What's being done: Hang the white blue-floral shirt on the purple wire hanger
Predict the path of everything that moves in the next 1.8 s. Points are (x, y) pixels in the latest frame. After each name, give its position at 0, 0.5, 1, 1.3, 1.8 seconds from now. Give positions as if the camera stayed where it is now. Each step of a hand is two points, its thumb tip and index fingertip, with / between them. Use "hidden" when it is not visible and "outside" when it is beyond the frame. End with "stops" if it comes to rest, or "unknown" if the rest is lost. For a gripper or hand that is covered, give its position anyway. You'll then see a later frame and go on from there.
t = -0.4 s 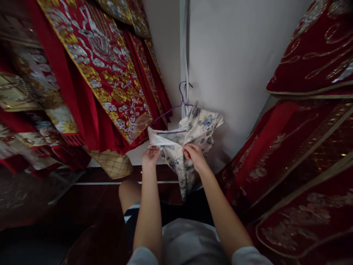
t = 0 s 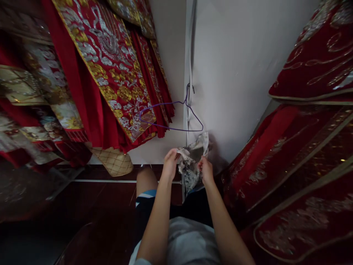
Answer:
white blue-floral shirt: (191, 163) (190, 192) (183, 167) (181, 161) (183, 156)
left hand: (177, 150)/(177, 152) (186, 169)/(193, 174) (162, 159)/(160, 158) (162, 146)/(162, 144) (173, 117)/(173, 113)
right hand: (202, 154)/(202, 162) (190, 176)/(189, 173) (195, 130)/(196, 134) (200, 128)/(205, 135) (199, 133)/(202, 138)

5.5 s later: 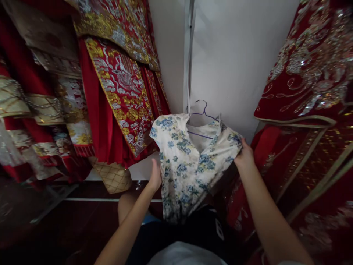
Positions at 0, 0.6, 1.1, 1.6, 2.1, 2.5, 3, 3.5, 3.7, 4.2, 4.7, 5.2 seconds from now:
white blue-floral shirt: (190, 162) (183, 167) (178, 163) (184, 161) (186, 162) (187, 162) (185, 162) (189, 163) (191, 172) (190, 195) (198, 193) (179, 180)
purple wire hanger: (202, 124) (189, 135) stops
right hand: (239, 135)/(229, 136) (210, 168)/(210, 169) (190, 168)/(190, 173) (188, 176)/(187, 179) (188, 138)/(188, 143) (191, 140)/(190, 145) (188, 148)/(188, 153) (193, 164)/(192, 168) (202, 167)/(202, 173) (195, 166)/(186, 176) (198, 161)/(198, 158) (195, 144)/(198, 150)

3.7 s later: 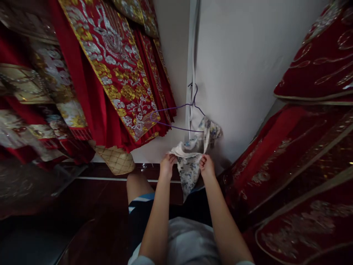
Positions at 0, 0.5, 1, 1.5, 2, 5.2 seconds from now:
white blue-floral shirt: (192, 157) (191, 179) (200, 178) (180, 164) (188, 157) hidden
left hand: (169, 151)/(170, 154) (194, 155)/(195, 158) (178, 187)/(174, 192) (156, 148)/(157, 149) (163, 135)/(161, 141) unknown
right hand: (204, 153)/(203, 158) (197, 151)/(188, 161) (201, 146)/(200, 143) (197, 129)/(200, 135) (208, 129)/(214, 135) (185, 191)/(173, 189)

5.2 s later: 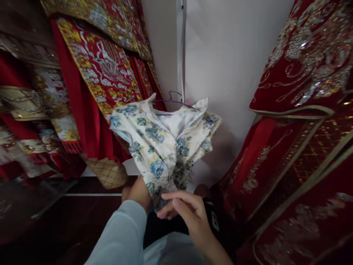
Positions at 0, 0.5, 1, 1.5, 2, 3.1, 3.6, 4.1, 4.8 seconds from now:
white blue-floral shirt: hidden (177, 164) (173, 158) (178, 159) (177, 155) (175, 157) (189, 164) (180, 194) (183, 175)
right hand: (173, 201)/(162, 200) (191, 173)/(192, 176) (181, 163)/(182, 171) (179, 172)/(179, 179) (180, 132)/(181, 138) (179, 161)/(178, 166) (202, 161)/(202, 166) unknown

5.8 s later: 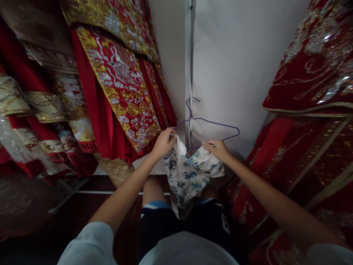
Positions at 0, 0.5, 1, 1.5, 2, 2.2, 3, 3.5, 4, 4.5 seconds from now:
white blue-floral shirt: (190, 173) (191, 162) (200, 158) (192, 162) (189, 148) (177, 190) (189, 158) (186, 161) (186, 158) (184, 159)
purple wire hanger: (193, 130) (191, 127) (190, 127) (190, 127) (169, 120) (158, 144) (198, 123) (186, 129) (193, 126) (193, 126)
left hand: (175, 137)/(176, 134) (166, 130)/(169, 128) (159, 128)/(161, 132) (164, 132)/(164, 137) (162, 130)/(163, 132) (165, 137)/(165, 140) (161, 141)/(171, 144) (174, 170)/(171, 164) (181, 177)/(179, 171) (175, 179)/(162, 172)
right hand: (203, 142)/(210, 150) (220, 138)/(223, 128) unknown

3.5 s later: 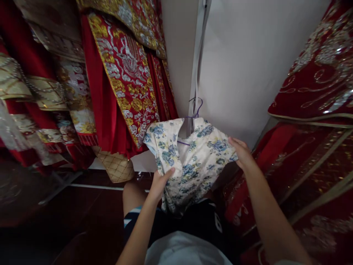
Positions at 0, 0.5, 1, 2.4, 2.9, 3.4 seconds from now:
purple wire hanger: (193, 128) (202, 125) stops
left hand: (174, 168)/(172, 162) (182, 176)/(179, 170) (175, 178)/(162, 170) (191, 173)/(193, 172) (194, 130)/(197, 125) (199, 129)/(199, 131)
right hand: (227, 138)/(225, 139) (188, 171)/(190, 179) (193, 172)/(195, 183) (203, 137)/(199, 144) (204, 147)/(202, 151) (202, 127)/(198, 134)

